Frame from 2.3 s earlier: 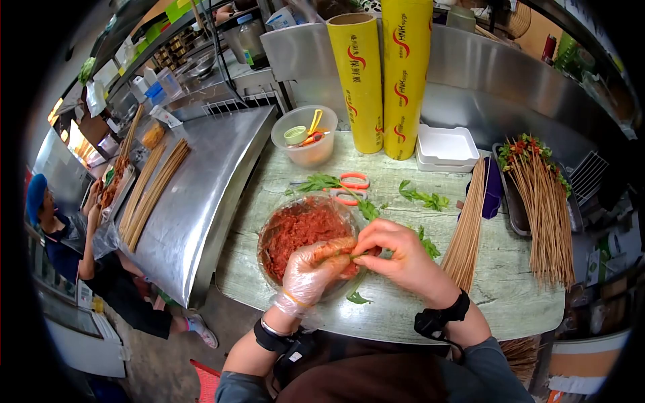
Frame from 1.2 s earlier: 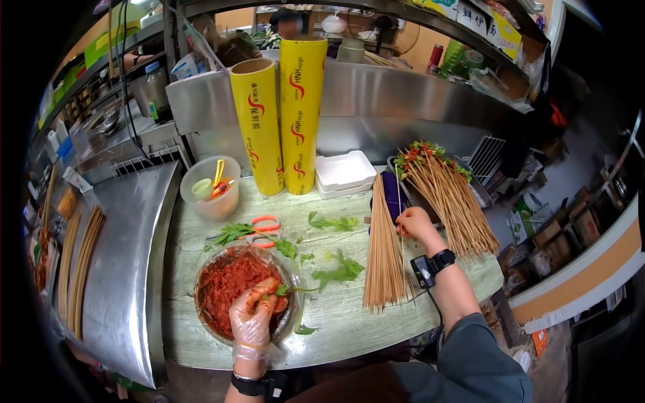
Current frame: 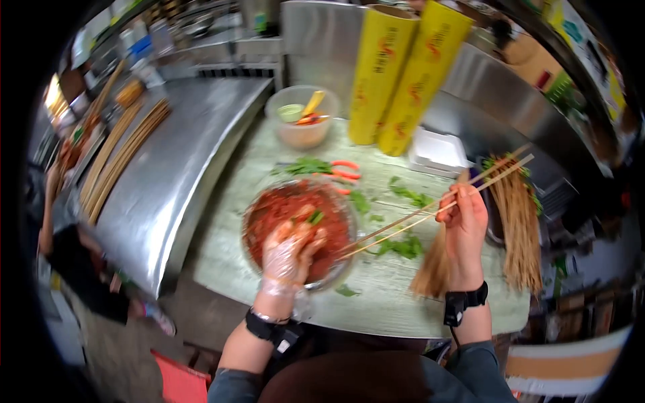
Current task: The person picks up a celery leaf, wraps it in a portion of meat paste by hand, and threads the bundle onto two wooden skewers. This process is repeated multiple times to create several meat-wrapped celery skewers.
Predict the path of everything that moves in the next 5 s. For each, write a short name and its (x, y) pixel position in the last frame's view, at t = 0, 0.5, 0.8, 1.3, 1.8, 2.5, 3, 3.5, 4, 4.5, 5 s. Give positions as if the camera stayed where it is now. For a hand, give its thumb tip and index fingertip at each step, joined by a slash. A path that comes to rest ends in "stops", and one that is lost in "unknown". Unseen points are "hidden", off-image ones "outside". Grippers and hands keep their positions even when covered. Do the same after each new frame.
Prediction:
meat portion with celery leaf: (306, 220) (323, 231) (334, 238) (331, 239) (317, 225) (305, 221) (305, 212) (315, 223) (322, 218) (520, 147) hidden
pair of wooden skewers: (439, 206) (429, 226) (426, 208) (434, 209) (433, 217) (422, 231) (426, 254) (419, 300) (393, 278) (533, 217) (527, 227)
left hand: (305, 229)/(302, 217) (322, 235)/(325, 219) (330, 245)/(341, 228) (328, 239)/(333, 219) (308, 226)/(310, 213) (297, 225)/(300, 210) (289, 219)/(292, 202) (310, 224)/(308, 209) (308, 224)/(306, 218) (281, 220)/(276, 198) (282, 220)/(280, 202)
right hand: (465, 189)/(452, 190) (369, 235)/(360, 243) (418, 198)/(404, 202) (414, 202)/(400, 209) (419, 206)/(402, 209) (402, 220)/(383, 224) (394, 231)/(376, 231) (370, 265)/(368, 260) (356, 256)/(355, 245) (546, 228)/(540, 217) (540, 210)/(533, 204)

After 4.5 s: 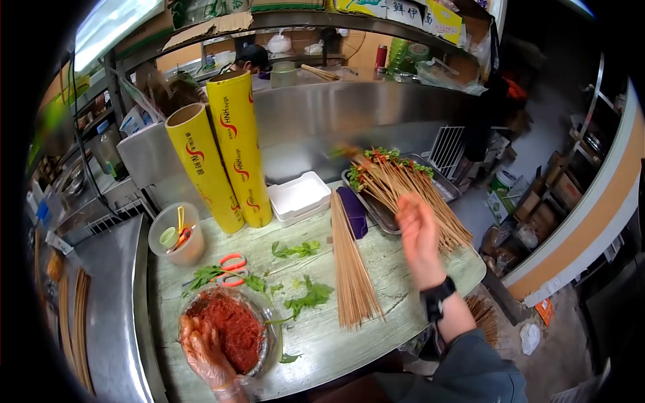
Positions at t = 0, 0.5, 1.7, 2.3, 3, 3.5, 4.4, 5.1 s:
pair of wooden skewers: (401, 199) (417, 202) hidden hidden hidden hidden hidden hidden
leafy celery sprig: (295, 249) (295, 249) (288, 249) (298, 242) (260, 266) (283, 254) (356, 269) (275, 222)
long celery stalk: (256, 283) (256, 283) (256, 283) (256, 283) (272, 280) (297, 263) (287, 288) (285, 279)
left hand: (194, 335)/(185, 320) (196, 335)/(190, 320) (200, 334)/(196, 323) (200, 333)/(196, 320) (202, 331)/(199, 320) (255, 315)/(248, 302) (281, 275)/(274, 266) (225, 328)/(217, 312)
right hand: (421, 200)/(408, 195) (419, 180)/(410, 180) (300, 249)/(299, 242) (288, 242)/(289, 241) (254, 266)/(255, 263) (299, 230)/(291, 233) (293, 277)/(285, 277) (284, 258)/(268, 254)

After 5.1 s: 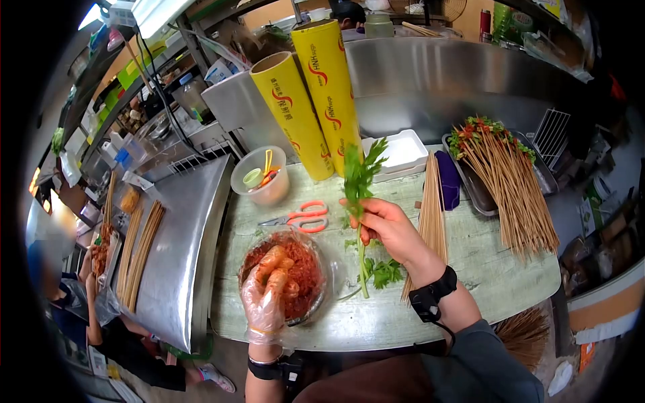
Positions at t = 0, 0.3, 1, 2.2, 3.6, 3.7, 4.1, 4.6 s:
leafy celery sprig: (361, 176) (351, 260) (336, 275) (326, 252) stops
left hand: (280, 274)/(278, 257) (272, 273)/(269, 258) (331, 279)/(331, 272) (246, 278)/(238, 260) (275, 287)/(268, 284) (273, 286)/(264, 282) (277, 279)/(272, 280) (269, 276)/(275, 264)
right hand: (361, 216)/(345, 208) (358, 234)/(341, 236) (331, 269)/(329, 260) (323, 256)/(324, 246) (332, 249)/(334, 241) stops

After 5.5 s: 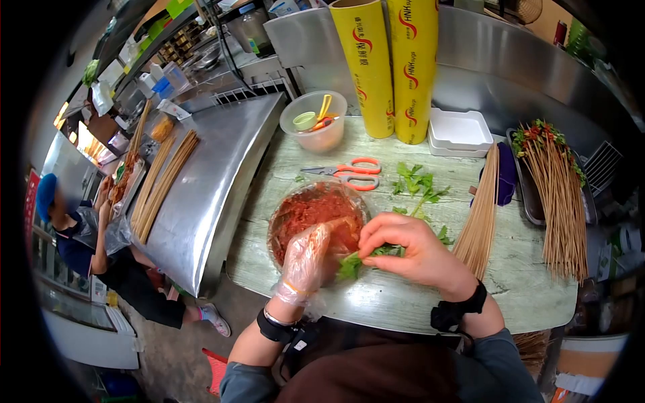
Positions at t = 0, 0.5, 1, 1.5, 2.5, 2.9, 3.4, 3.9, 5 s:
leafy celery sprig: (365, 258) (365, 243) (357, 237) (357, 236) (353, 235) (353, 233) (353, 225) (352, 224) (323, 206)
portion of red meat paste: (337, 242) (341, 246) (334, 239) (332, 238) (335, 237) (339, 237) (338, 237) (340, 237) (317, 224)
pair of wooden skewers: hidden hidden (493, 211) (503, 215) (429, 205) (437, 198) (447, 203) (448, 201) (404, 302)
left hand: (334, 233)/(342, 225) (351, 248)/(350, 233) (340, 241)/(337, 230) (334, 239)/(334, 227) (338, 240)/(339, 227) (340, 238)/(341, 222) (338, 237)/(342, 223) (331, 233)/(341, 224) (309, 226)/(313, 214)
right hand: (370, 262)/(369, 254) (362, 249)/(364, 240) (495, 199)/(502, 199) (505, 195)/(504, 204) (415, 192)/(397, 207) (410, 193)/(396, 207) (405, 198)/(394, 210) (408, 196)/(396, 207) (352, 260)/(347, 254)

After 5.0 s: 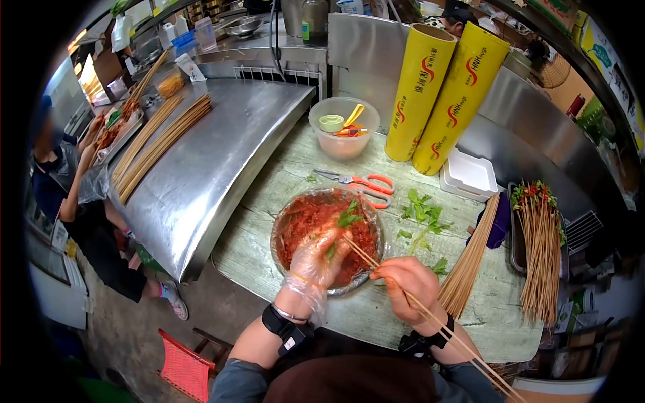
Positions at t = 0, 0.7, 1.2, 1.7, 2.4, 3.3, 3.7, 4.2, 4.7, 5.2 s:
leafy celery sprig: (348, 216) (351, 215) (348, 213) (353, 217) (428, 197) hidden hidden hidden hidden hidden
portion of red meat paste: (338, 232) (340, 233) (339, 233) (345, 238) (419, 205) hidden hidden hidden hidden hidden
pair of wooden skewers: (431, 320) (432, 324) (413, 333) (417, 349) (493, 275) hidden hidden hidden hidden hidden
left hand: (330, 232)/(334, 222) (330, 233)/(334, 221) (331, 232)/(333, 221) (336, 232)/(335, 222) (305, 220)/(302, 199) (317, 226)/(315, 208) (321, 229)/(317, 209) (321, 228)/(317, 209) (323, 231)/(322, 214) (382, 248)/(398, 227)
right hand: (387, 277)/(382, 270) (377, 276)/(375, 271) (362, 278)/(363, 270) (363, 276)/(362, 267) (510, 284)/(505, 279) (479, 247)/(474, 245) (424, 227)/(427, 225) (448, 215)/(450, 214) (420, 243)/(420, 245) (423, 247)/(416, 243)

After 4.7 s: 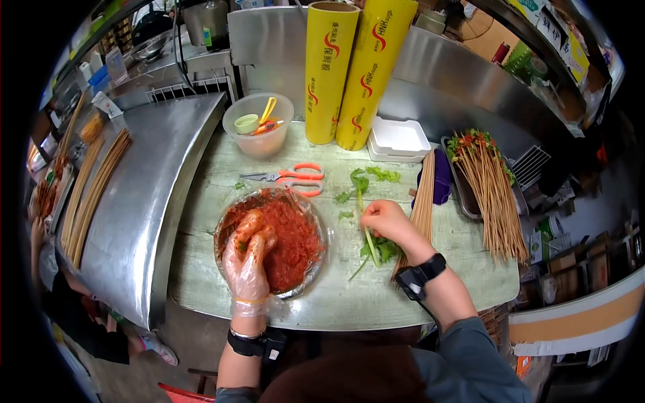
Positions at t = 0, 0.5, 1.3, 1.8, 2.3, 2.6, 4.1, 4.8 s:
long celery stalk: (364, 220) (347, 219) (333, 233) (342, 225) (339, 236) (338, 237) (356, 209) (359, 208)
left hand: (259, 236)/(254, 219) (318, 238)/(325, 212) (323, 238)/(326, 222) (340, 250)/(339, 239) (338, 265)/(332, 257) (339, 268)/(331, 258) (235, 234)/(231, 224) (280, 226)/(264, 222)
right hand: (363, 220)/(364, 221) (362, 224)/(354, 221) (353, 244)/(355, 235) (349, 238)/(356, 238) (351, 250)/(353, 250) (351, 252)/(354, 251) (372, 217)/(374, 209) (376, 217)/(378, 209)

